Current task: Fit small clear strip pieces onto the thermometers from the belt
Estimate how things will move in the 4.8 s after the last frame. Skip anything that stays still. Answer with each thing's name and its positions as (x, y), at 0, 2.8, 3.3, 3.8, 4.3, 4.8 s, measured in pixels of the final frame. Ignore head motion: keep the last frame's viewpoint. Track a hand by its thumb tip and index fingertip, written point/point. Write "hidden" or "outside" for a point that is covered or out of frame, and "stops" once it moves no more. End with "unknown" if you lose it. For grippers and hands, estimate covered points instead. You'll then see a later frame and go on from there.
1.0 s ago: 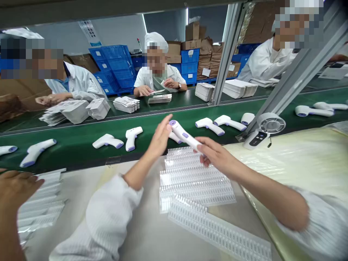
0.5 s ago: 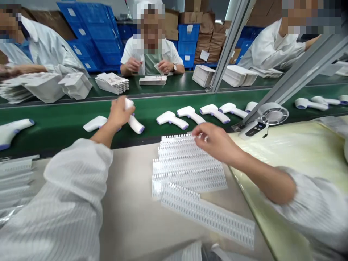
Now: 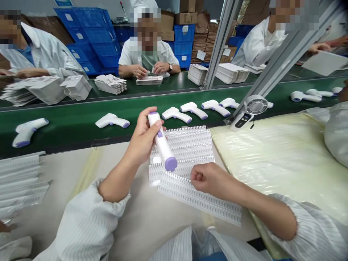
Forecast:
white and purple thermometer: (162, 141) (231, 101) stops
white and purple thermometer: (112, 121) hidden (189, 161) (213, 169) (216, 167) (222, 163)
small clear strip piece: hidden hidden (202, 160) (197, 144) (197, 143) hidden
right hand: (196, 184)/(197, 188) (192, 181)/(192, 183) (201, 161)/(204, 166) (196, 145)/(199, 150) (196, 145)/(198, 150) (200, 139)/(202, 142)

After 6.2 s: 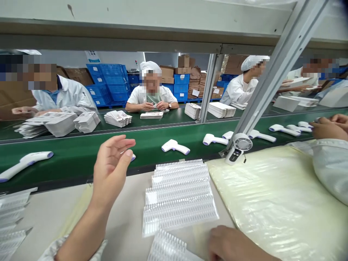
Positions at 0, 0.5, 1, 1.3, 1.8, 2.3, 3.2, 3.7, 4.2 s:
white and purple thermometer: (26, 164) (26, 164) (26, 164) (26, 164) (26, 164) (26, 164) (26, 164) (120, 172) (187, 178)
sheet of clear strip pieces: (174, 249) (198, 258) (194, 238) (192, 242) stops
left hand: (133, 148)/(126, 138) (143, 154)/(137, 143) (152, 160)/(150, 151) (154, 162)/(153, 152) (157, 168)/(159, 158) (158, 164)/(159, 157) (157, 163)/(159, 158) unknown
right hand: outside (210, 255)/(214, 260) (196, 218)/(194, 225) (193, 220)/(189, 225) (194, 226)/(190, 231) (197, 230)/(195, 233) (191, 233)/(192, 242) (182, 206)/(178, 205) (207, 157)/(205, 160)

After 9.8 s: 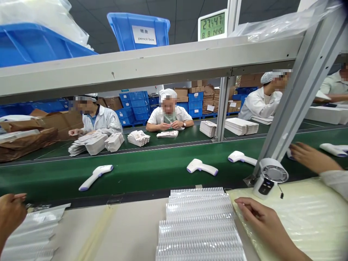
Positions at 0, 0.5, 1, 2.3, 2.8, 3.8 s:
white and purple thermometer: (96, 176) (96, 176) hidden (159, 177) (242, 259) (241, 254)
small clear strip piece: hidden hidden outside (216, 213) (222, 203) (224, 191)
right hand: (238, 204)/(234, 207) (240, 208)/(238, 207) outside (214, 218)/(216, 223) (222, 202)/(226, 207) (217, 201)/(228, 198)

